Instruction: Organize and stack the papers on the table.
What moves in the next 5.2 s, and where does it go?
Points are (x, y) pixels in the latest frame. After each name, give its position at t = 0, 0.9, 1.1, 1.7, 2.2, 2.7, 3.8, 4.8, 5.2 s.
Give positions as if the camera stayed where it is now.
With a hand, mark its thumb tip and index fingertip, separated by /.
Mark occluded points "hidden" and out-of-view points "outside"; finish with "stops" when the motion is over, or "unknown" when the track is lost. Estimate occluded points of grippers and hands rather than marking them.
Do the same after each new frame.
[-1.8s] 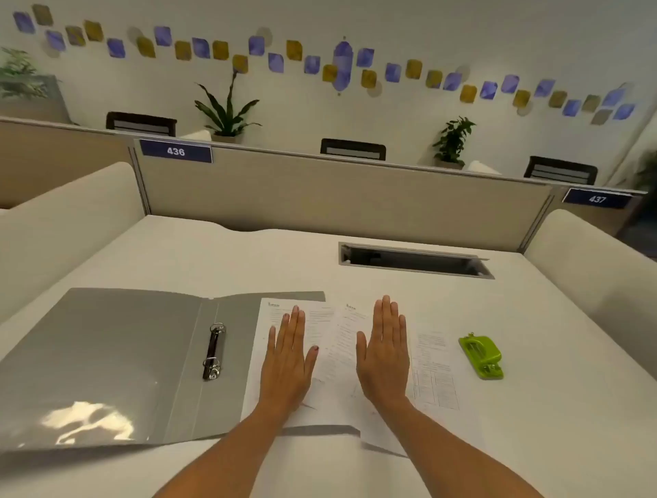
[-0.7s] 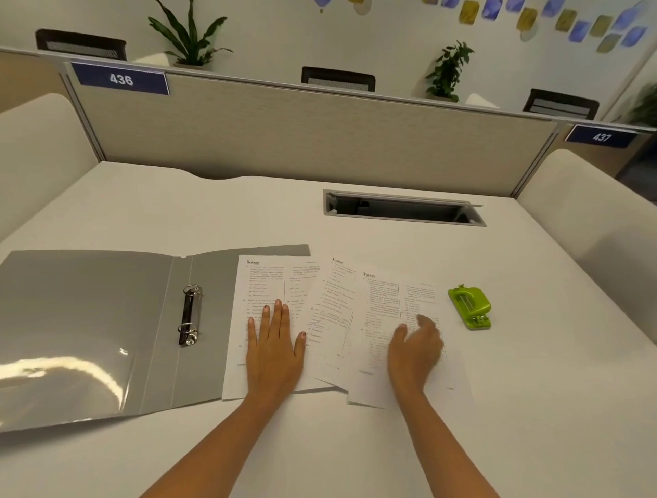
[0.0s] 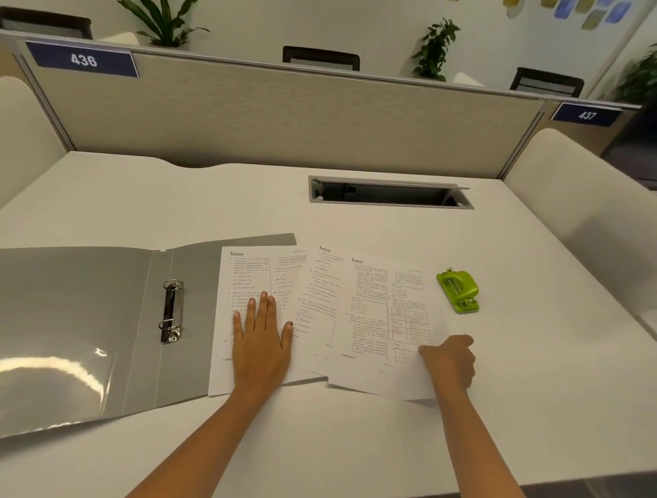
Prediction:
printed paper sheet: (388, 323) (311, 300) (299, 308) (259, 310) (256, 313) (259, 317) (258, 371) hidden hidden
printed paper sheet: (320, 308) (320, 308) (320, 308) (344, 307) (358, 310) (364, 300) (279, 254) (263, 317) (261, 317)
printed paper sheet: (265, 313) (265, 313) (265, 313) (265, 313) (265, 313) (265, 313) (265, 313) (265, 313) (316, 290)
left hand: (288, 323)/(268, 302) (270, 282)/(275, 270) (259, 300)/(257, 272) (213, 305)/(215, 279) (212, 308)/(214, 282) (211, 308)/(213, 283) (207, 300)/(205, 286) (212, 312)/(207, 292) (212, 312)/(210, 294)
right hand: (422, 346)/(454, 348) (363, 311)/(363, 303) (362, 308)/(364, 301) (354, 337)/(399, 334) (362, 336)/(402, 324) (396, 315)/(409, 303) (334, 268)/(335, 262) (319, 311)/(341, 297) (324, 300)/(333, 295)

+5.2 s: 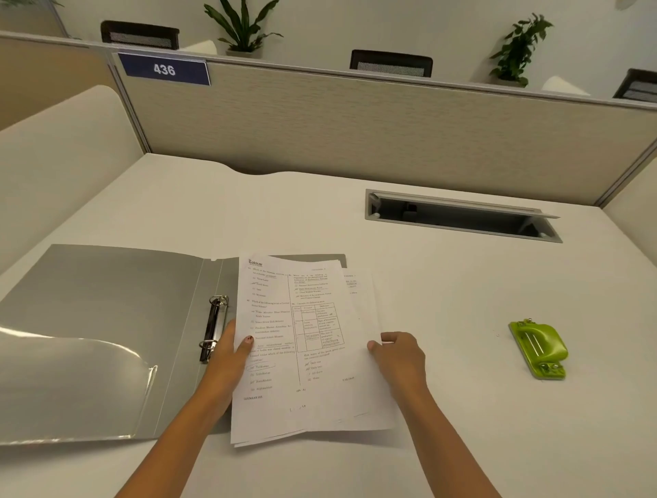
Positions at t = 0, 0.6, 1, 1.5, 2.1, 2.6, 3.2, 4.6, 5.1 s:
printed paper sheet: (301, 346) (302, 347) (281, 358) hidden hidden hidden hidden hidden hidden
printed paper sheet: (364, 329) (394, 284) (343, 266) (310, 344) (327, 320) (383, 217) (397, 253) (469, 275) (478, 279)
left hand: (252, 337)/(252, 316) (254, 336)/(254, 314) (264, 335)/(264, 319) (258, 326)/(267, 321) (288, 322)/(282, 296) (329, 245)/(321, 229) (328, 250)/(327, 247) (407, 273)/(407, 265) (417, 276)/(414, 266)
right hand: (372, 340)/(383, 334) (438, 280)/(443, 272) (381, 260)/(382, 253) (374, 330)/(368, 323) (385, 312)/(391, 305) (443, 261)/(452, 255) (449, 282)/(462, 268) (525, 312)/(522, 307) (526, 320)/(525, 316)

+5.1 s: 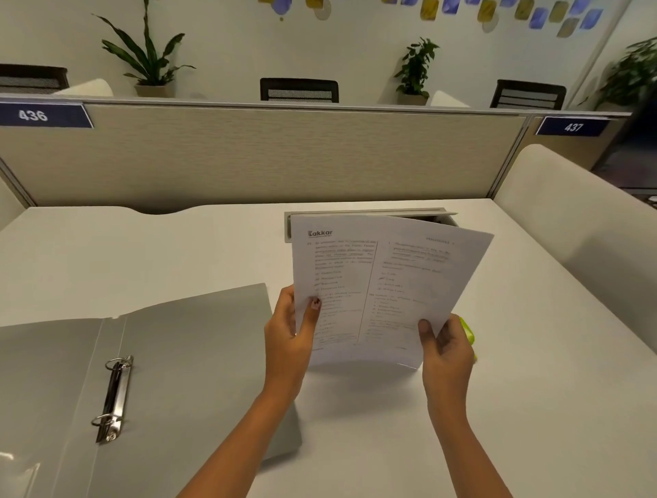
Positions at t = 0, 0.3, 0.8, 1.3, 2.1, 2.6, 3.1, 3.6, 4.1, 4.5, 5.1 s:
printed paper sheet: (375, 290) (375, 288) (335, 260) (359, 261) (380, 306) (387, 306) (385, 310) (373, 285) (363, 265) (370, 264) (377, 284)
left hand: (315, 298)/(314, 289) (316, 302)/(317, 290) (295, 281)/(292, 270) (275, 256)/(269, 242) (309, 303)/(311, 295) (309, 299)/(311, 292) (309, 309)/(308, 298) (303, 258)/(309, 245) (293, 213)/(264, 173) (308, 268)/(310, 267) (317, 301)/(321, 291)
right hand: (425, 318)/(425, 314) (427, 319)/(426, 315) (410, 328)/(420, 323) (419, 319)/(425, 310) (442, 356)/(449, 347) (449, 353)/(449, 348) (442, 362)/(444, 355) (426, 330)/(488, 303) (418, 286)/(417, 283) (432, 293)/(428, 289) (435, 321)/(429, 311)

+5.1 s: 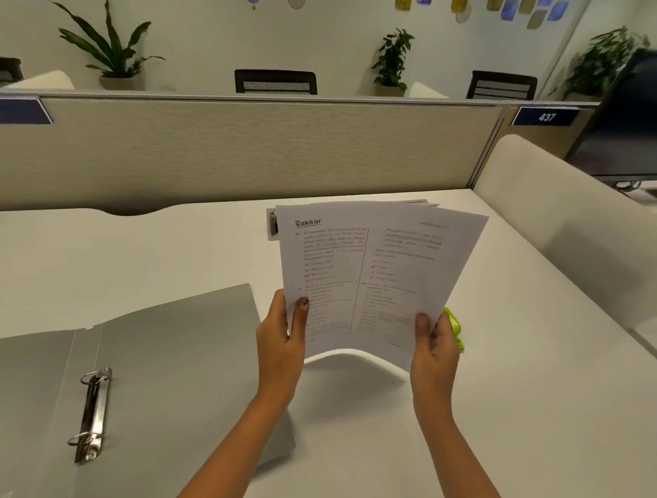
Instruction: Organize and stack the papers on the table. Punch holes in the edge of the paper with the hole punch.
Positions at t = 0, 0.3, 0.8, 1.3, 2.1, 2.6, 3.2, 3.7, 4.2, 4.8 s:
printed paper sheet: (364, 279) (364, 278) (328, 288) (350, 315) (364, 347) (379, 354) (389, 355) (390, 353) (398, 356) (396, 356)
green hole punch: (453, 329) (453, 329) (453, 329) (453, 329) (453, 329) (448, 313) (454, 308) stops
left hand: (304, 300)/(308, 290) (299, 307)/(307, 300) (291, 288)/(225, 256) (348, 248)/(339, 227) (314, 312)/(319, 310) (331, 322)/(335, 317) (344, 324)/(346, 319) stops
right hand: (423, 314)/(416, 304) (416, 319)/(408, 312) (404, 270)/(397, 273) (363, 257)/(356, 240) (450, 316)/(462, 306) (444, 319)/(448, 316) (443, 317)/(448, 316) (442, 317)/(448, 318) (442, 317)/(447, 319) (441, 316)/(448, 313)

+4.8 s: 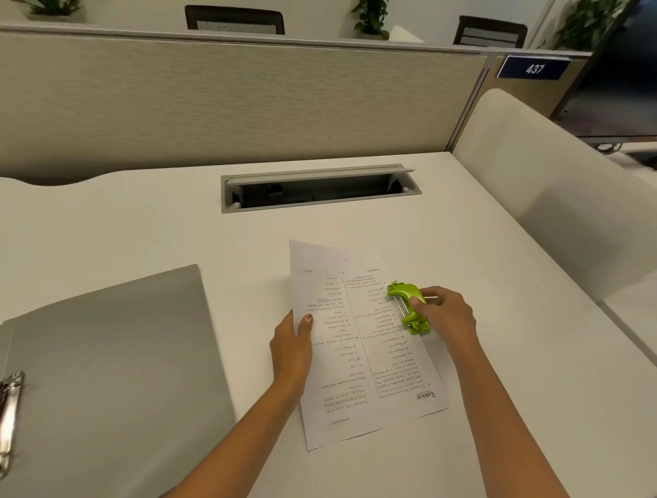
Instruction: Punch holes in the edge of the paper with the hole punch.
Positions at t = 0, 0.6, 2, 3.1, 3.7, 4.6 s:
printed paper sheet: (358, 342) (359, 343) (356, 347) (355, 346) (358, 346) (325, 346)
green hole punch: (410, 307) (409, 306) (408, 303) (409, 300) (411, 300) (414, 324)
left hand: (306, 311)/(309, 306) (307, 312)/(309, 307) (307, 312)/(308, 307) (307, 313)/(309, 308) (307, 313)/(309, 306) (268, 321)/(273, 310)
right hand: (409, 296)/(417, 292) (400, 297)/(423, 300) (407, 301)/(418, 296) (411, 308)/(419, 303) (405, 298)/(415, 291) (383, 276)/(383, 276)

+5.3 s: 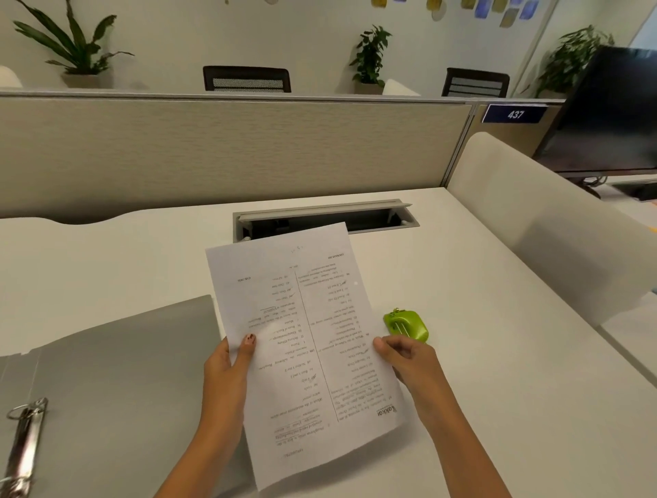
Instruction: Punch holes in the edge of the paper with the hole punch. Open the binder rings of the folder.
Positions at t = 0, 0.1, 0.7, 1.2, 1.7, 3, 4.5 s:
printed paper sheet: (308, 349) (313, 347) (345, 291) (287, 294) (308, 295) (322, 365) (310, 386)
left hand: (253, 334)/(257, 324) (257, 333)/(264, 325) (332, 271)/(332, 223) (264, 242)/(274, 244) (247, 284)/(261, 283) (278, 346)/(262, 329) (70, 467)/(86, 447)
right hand: (374, 341)/(372, 345) (379, 330)/(381, 335) (345, 290)/(364, 265) (408, 257)/(448, 221) (373, 305)/(371, 306) (383, 364)/(384, 344) (183, 413)/(179, 390)

